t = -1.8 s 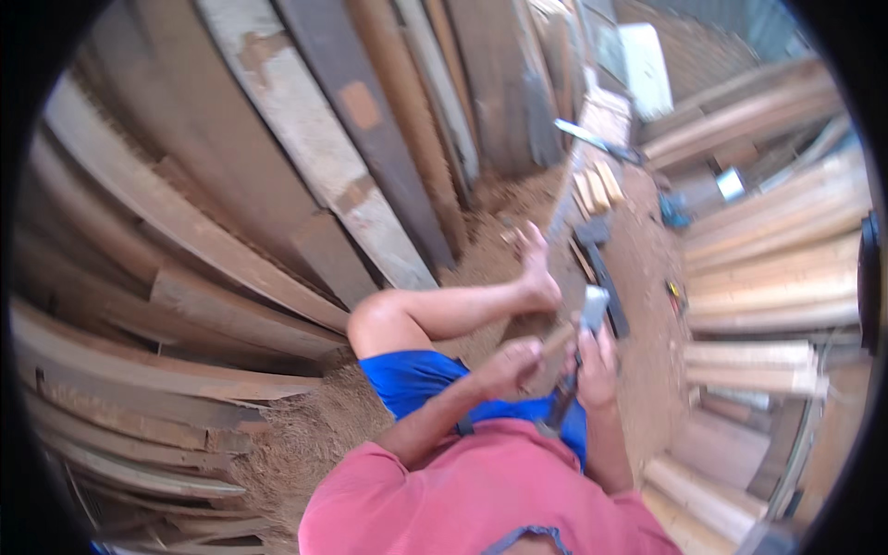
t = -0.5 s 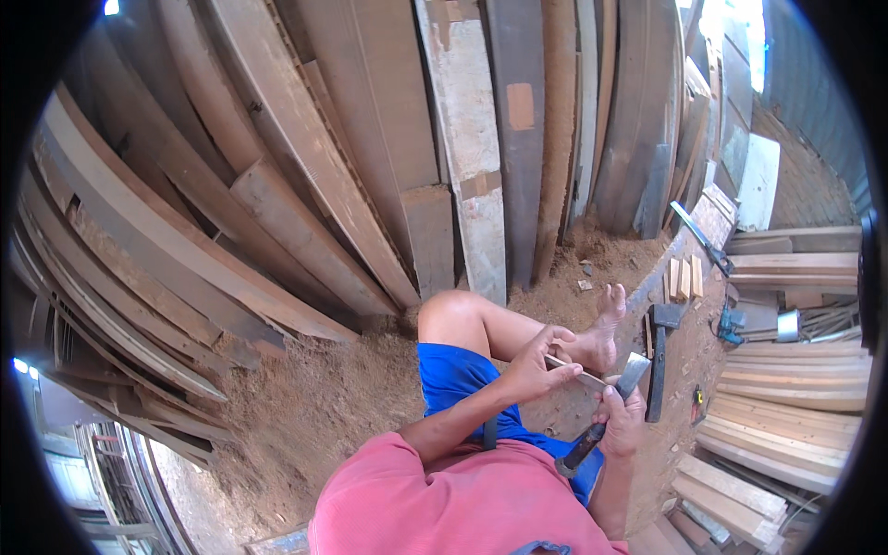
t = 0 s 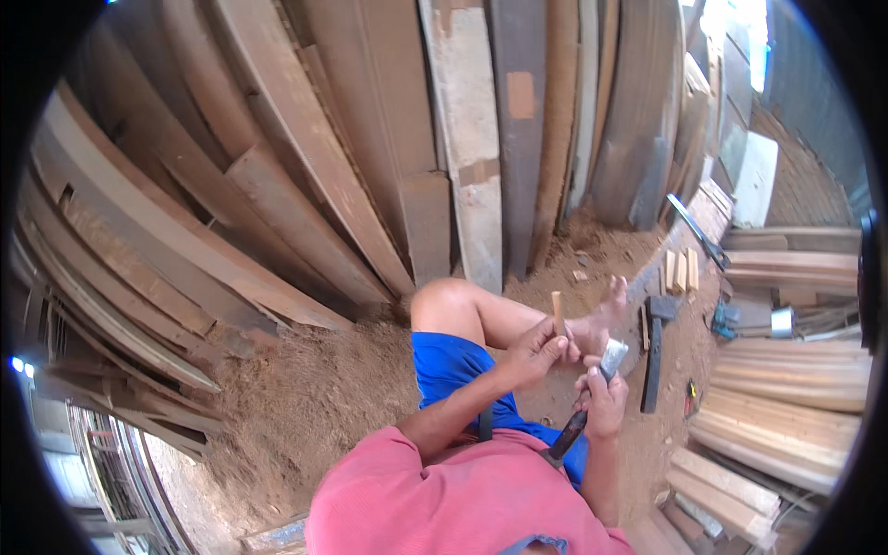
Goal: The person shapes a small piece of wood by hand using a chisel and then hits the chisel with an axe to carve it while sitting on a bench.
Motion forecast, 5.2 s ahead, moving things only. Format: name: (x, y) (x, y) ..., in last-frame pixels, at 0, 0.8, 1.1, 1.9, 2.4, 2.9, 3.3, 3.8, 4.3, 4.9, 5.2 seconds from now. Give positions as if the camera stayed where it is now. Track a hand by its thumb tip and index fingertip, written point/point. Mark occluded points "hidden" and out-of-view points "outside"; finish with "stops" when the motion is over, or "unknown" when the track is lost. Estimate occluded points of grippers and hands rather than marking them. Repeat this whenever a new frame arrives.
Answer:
chisel with dark handle: (587, 402) (562, 405) (557, 417) (571, 420) (600, 405) (607, 397) (551, 411) (600, 408) (552, 414) (588, 398) (568, 414)
thin wooden stick: (559, 322) (582, 333) (581, 342) (578, 358) (580, 360) (587, 365) (585, 333) (547, 350) (573, 331) (567, 328) (578, 354)
left hand: (563, 337)/(570, 337) (571, 330)/(581, 348) (566, 344)/(572, 358) (562, 359)/(559, 380) (567, 363)/(567, 382) (572, 363)/(569, 388) (567, 343)/(571, 354) (536, 349)/(538, 375) (557, 337)/(555, 360) (554, 328)/(556, 352) (567, 357)/(554, 368)
right hand: (594, 369)/(588, 363) (591, 363)/(581, 353) (575, 379)/(564, 376) (591, 386)/(580, 383) (619, 376)/(612, 363) (636, 370)/(627, 358) (565, 378)/(558, 373) (627, 374)/(620, 370) (563, 384)/(556, 382) (608, 364)/(601, 361) (583, 382)/(575, 382)

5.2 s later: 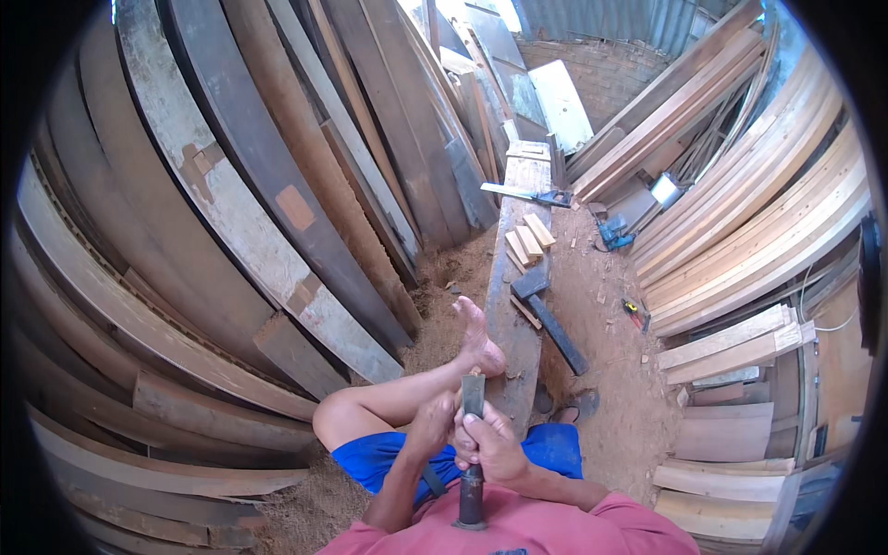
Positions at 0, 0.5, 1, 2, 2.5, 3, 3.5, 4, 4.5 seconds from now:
chisel with dark handle: (473, 450) (506, 421) (463, 459) (494, 416) (449, 458) (474, 456) (493, 418) (463, 457) (503, 429)
thin wooden stick: (462, 391) (452, 378) (460, 371) (475, 391) (446, 367) (455, 407) (465, 384) (461, 368) (461, 401)
left hand: (450, 402)/(454, 413) (438, 384)/(457, 398) (446, 385)/(457, 398) (459, 401)/(476, 418) (432, 380)/(448, 390) (445, 424)/(451, 428) (446, 391)/(469, 404) (441, 381)/(458, 393) (447, 406)/(463, 421)
right hand: (467, 418)/(460, 421) (512, 380)/(501, 377) (455, 423)/(447, 426) (497, 373)/(487, 368) (439, 420)/(432, 422) (477, 417)/(467, 427) (497, 375)/(487, 372) (456, 422)/(446, 428) (508, 388)/(500, 389)

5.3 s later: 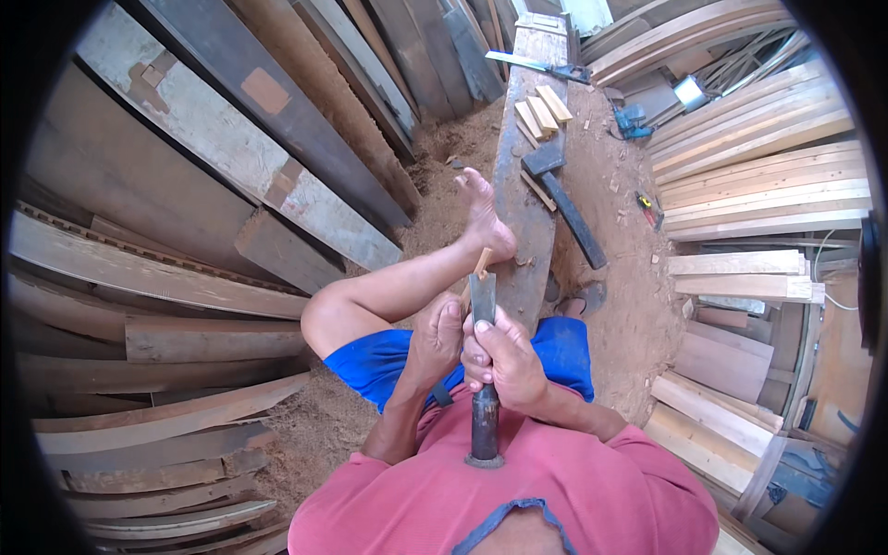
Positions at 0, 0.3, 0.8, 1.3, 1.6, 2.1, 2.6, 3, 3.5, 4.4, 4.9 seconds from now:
chisel with dark handle: (484, 366) (547, 334) (517, 318) (475, 371) (487, 374) (573, 348) (478, 373) (528, 348) (549, 370) (505, 329) (490, 371)
thin wooden stick: (473, 279) (446, 314) (490, 300) (470, 272) (472, 286) (436, 344) (466, 276) (450, 308) (480, 351) (477, 269) (483, 281)
left hand: (450, 310)/(459, 325) (440, 332)/(447, 345) (478, 304)/(489, 316) (455, 285)/(474, 291) (458, 308)/(480, 305) (432, 348)/(440, 358) (451, 287)/(469, 296) (442, 302)/(461, 319) (465, 357)/(469, 371) (458, 280)/(476, 296) (463, 306)/(473, 324)
right hand: (481, 322)/(472, 329) (559, 279)/(549, 278) (503, 284)/(498, 278) (469, 323)/(453, 326) (483, 334)/(468, 339) (592, 301)/(580, 301) (470, 329)/(459, 334) (532, 296)/(524, 299) (570, 328)/(553, 334) (516, 274)/(498, 268) (490, 323)/(476, 328)

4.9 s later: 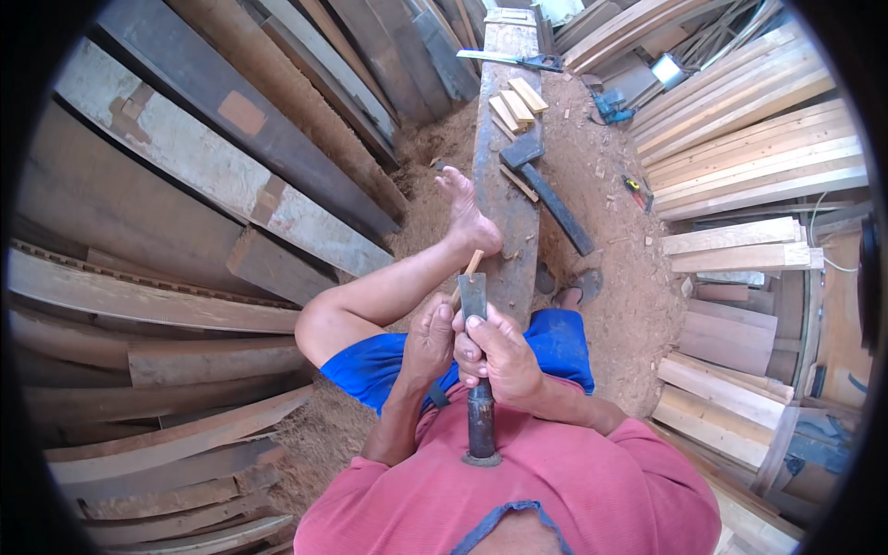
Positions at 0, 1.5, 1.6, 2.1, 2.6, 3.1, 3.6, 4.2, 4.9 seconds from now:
chisel with dark handle: (477, 366) (496, 336) (498, 329) (466, 372) (528, 340) (505, 310) (477, 368) (516, 307) (473, 366)
thin wooden stick: (465, 277) (437, 273) (442, 264) (456, 247) (456, 329) (467, 288) (471, 273) (476, 295) (472, 238)
left hand: (447, 304)/(460, 322) (417, 282)/(442, 297) (425, 272)/(450, 288) (428, 268)/(450, 282) (436, 333)/(455, 357) (452, 302)/(472, 318) (446, 304)/(462, 304) (456, 298)/(482, 322) (442, 256)/(460, 273)
right hand: (473, 318)/(459, 324) (501, 277)/(485, 272) (500, 272)/(484, 267) (451, 323)/(441, 331) (535, 297)/(520, 300) (500, 262)/(488, 253) (468, 319)/(455, 321) (494, 272)/(489, 269) (463, 312)/(452, 316)

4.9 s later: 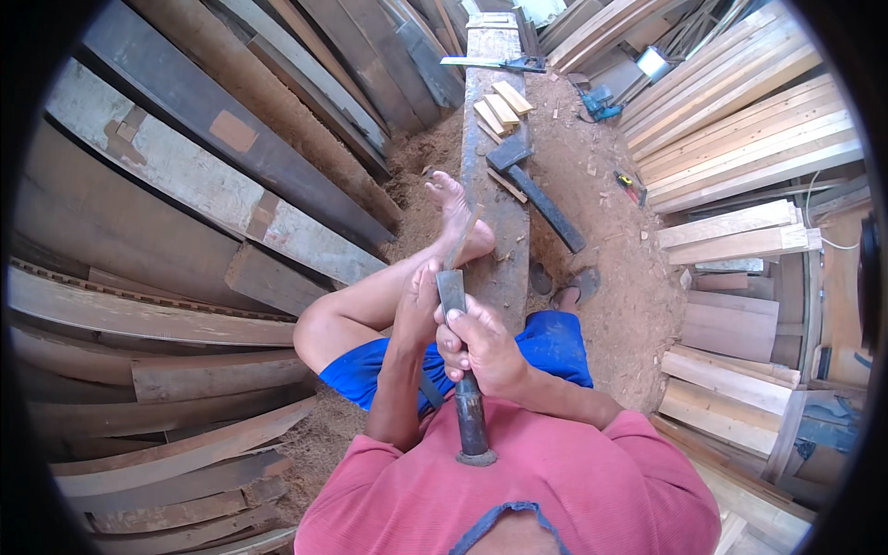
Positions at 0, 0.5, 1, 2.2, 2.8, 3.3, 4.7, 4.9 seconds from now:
chisel with dark handle: (463, 366) (517, 318) (513, 306) (516, 350) (467, 373) (513, 308) (511, 344) (474, 355)
thin wooden stick: (459, 241) (463, 299) (474, 298) (439, 295) (450, 262) (472, 286) (450, 292) (468, 240)
left hand: (431, 260)/(450, 276) (434, 313)/(456, 338) (461, 308)/(473, 321) (431, 310)/(447, 332) (433, 294)/(448, 298) (460, 308)/(459, 315) (435, 303)/(454, 329) (439, 258)/(461, 279)
right hand: (452, 313)/(441, 318) (506, 275)/(495, 271) (489, 267)/(485, 272) (526, 291)/(516, 297) (455, 325)/(443, 334) (498, 264)/(497, 257) (525, 282)/(510, 284) (467, 289)/(456, 294)

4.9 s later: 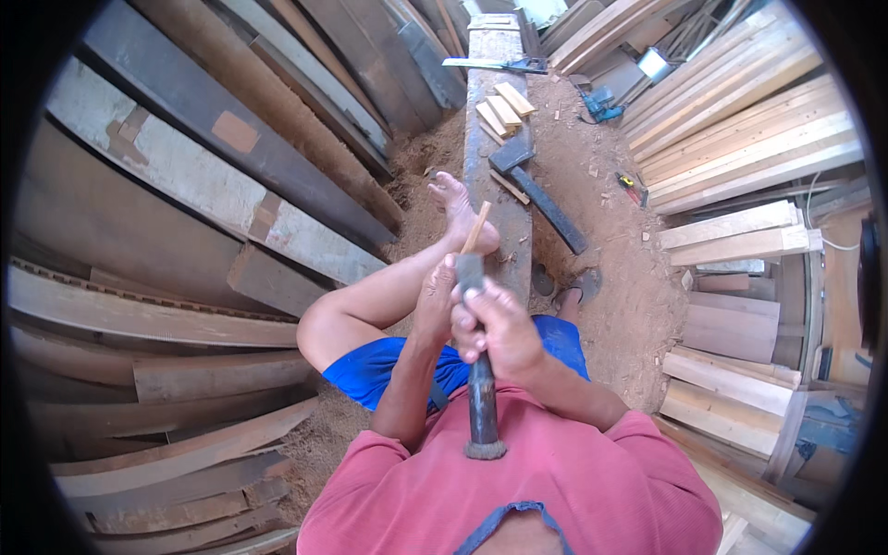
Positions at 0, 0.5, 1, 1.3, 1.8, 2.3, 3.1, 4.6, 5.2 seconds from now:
chisel with dark handle: (479, 355) (511, 359) (531, 296) (510, 322) (495, 366) (470, 365) (535, 364) (506, 364) (482, 363)
thin wooden stick: (472, 240) (454, 311) (491, 293) (472, 261) (476, 271) (459, 229) (484, 333) (476, 307) (472, 267)
left hand: (443, 258)/(465, 279) (442, 327)/(452, 349) (473, 303)/(489, 323) (454, 269)/(475, 292) (450, 300)/(471, 326) (433, 245)/(458, 262) (461, 346)/(465, 365) (448, 323)/(455, 330) (445, 301)/(454, 306)
right hand: (472, 289)/(461, 295) (530, 309)/(512, 307) (515, 259)/(512, 261) (523, 266)/(507, 261) (498, 314)/(484, 322) (459, 304)/(449, 311) (552, 328)/(535, 332) (513, 318)/(497, 326) (476, 310)/(466, 318)

